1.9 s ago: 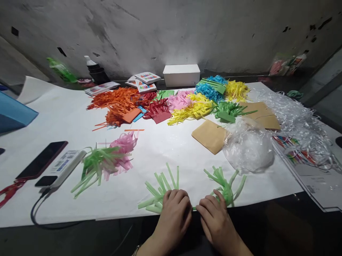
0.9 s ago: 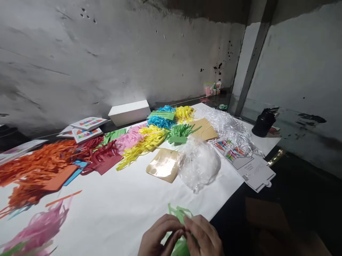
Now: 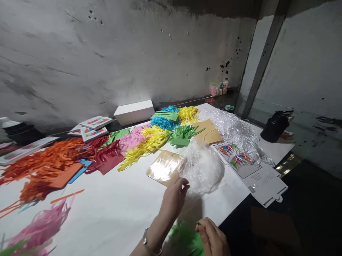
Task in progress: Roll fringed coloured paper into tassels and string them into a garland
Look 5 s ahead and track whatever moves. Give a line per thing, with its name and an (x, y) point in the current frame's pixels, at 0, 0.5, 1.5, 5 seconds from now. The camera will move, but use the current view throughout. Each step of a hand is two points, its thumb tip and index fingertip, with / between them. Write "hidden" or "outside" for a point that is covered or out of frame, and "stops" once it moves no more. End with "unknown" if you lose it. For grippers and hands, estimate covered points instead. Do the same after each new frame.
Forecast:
light green fringed paper tassel: (188, 239) (170, 251) outside outside
folded stack of yellow fringed paper: (147, 144) (147, 144) (147, 144) (134, 207)
left hand: (186, 186)/(189, 188) (166, 229)/(166, 233) outside (111, 218)/(116, 221)
right hand: (203, 229)/(197, 231) (174, 239)/(168, 239) outside (115, 235)/(115, 219)

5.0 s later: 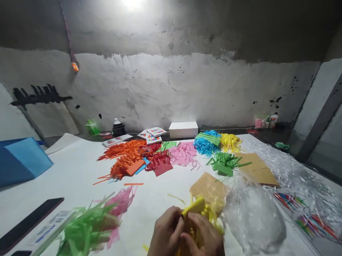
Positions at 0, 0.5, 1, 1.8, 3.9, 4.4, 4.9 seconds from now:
folded stack of yellow fringed paper: (197, 217) (189, 247) (192, 252) (191, 254) (197, 158) (196, 133) (201, 153)
left hand: (184, 217)/(185, 222) (186, 241)/(186, 243) (181, 253)/(188, 243) (182, 244)/(189, 235) (192, 147)/(191, 145) (197, 137)/(196, 134) (212, 221)/(214, 209)
right hand: (185, 236)/(186, 220) (190, 235)/(190, 237) (191, 248)/(196, 246) (201, 238)/(194, 234) unknown

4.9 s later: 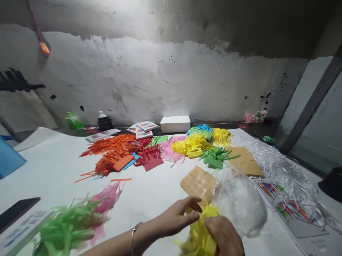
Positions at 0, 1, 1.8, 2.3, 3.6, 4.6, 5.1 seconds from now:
yellow fringed paper tassel: (201, 233) outside outside outside outside outside outside
left hand: (198, 213)/(202, 201) (154, 236)/(161, 230) outside outside outside/(133, 235) outside outside
right hand: (210, 236)/(204, 225) outside outside unknown

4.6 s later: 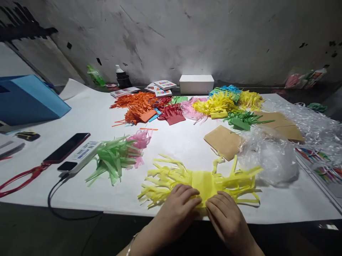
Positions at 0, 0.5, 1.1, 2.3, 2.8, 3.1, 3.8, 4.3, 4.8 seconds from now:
yellow fringed paper tassel: (202, 186) (201, 188) (200, 189) (206, 195) (203, 195) (199, 187) (200, 188) (200, 188) (197, 186)
left hand: (194, 206)/(198, 203) (198, 201)/(199, 209) (196, 198)/(195, 207) (194, 199)/(200, 208) (193, 194)/(195, 199) (188, 182)/(188, 189) (199, 191)/(198, 196) (189, 189)/(191, 195) (189, 188)/(190, 186)
right hand: (212, 209)/(204, 205) (212, 207)/(204, 212) (209, 207)/(206, 204) (277, 200)/(271, 185) (214, 194)/(210, 199) (210, 179)/(211, 188) (205, 191)/(202, 195) (210, 185)/(210, 194) (204, 189)/(204, 196)

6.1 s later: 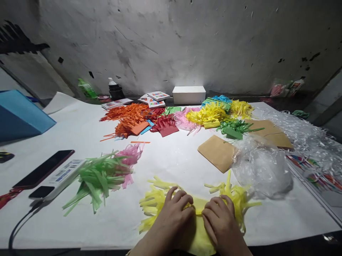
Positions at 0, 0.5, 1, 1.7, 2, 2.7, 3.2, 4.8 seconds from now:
yellow fringed paper tassel: (199, 209) (200, 216) (204, 212) (201, 213) (204, 213) (205, 214) (213, 199) hidden
left hand: (194, 211)/(194, 214) (193, 215)/(193, 220) (195, 214)/(195, 219) (196, 217)/(193, 222) (198, 216)/(195, 221) (198, 209)/(195, 218) (198, 215)/(199, 203) unknown
right hand: (204, 212)/(202, 218) (216, 223)/(207, 226) (216, 217)/(210, 224) (210, 213)/(205, 220) (214, 214)/(209, 214) (212, 219)/(212, 225) (253, 192)/(247, 190) unknown

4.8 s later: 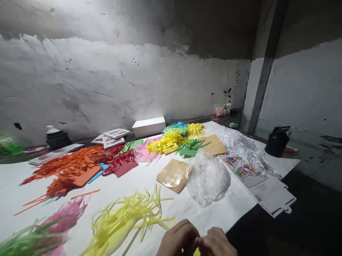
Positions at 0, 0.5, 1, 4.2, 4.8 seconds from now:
yellow fringed paper tassel: hidden hidden (197, 248) outside outside
yellow fringed paper sheet: (126, 223) (126, 223) (126, 223) (126, 223) (130, 233)

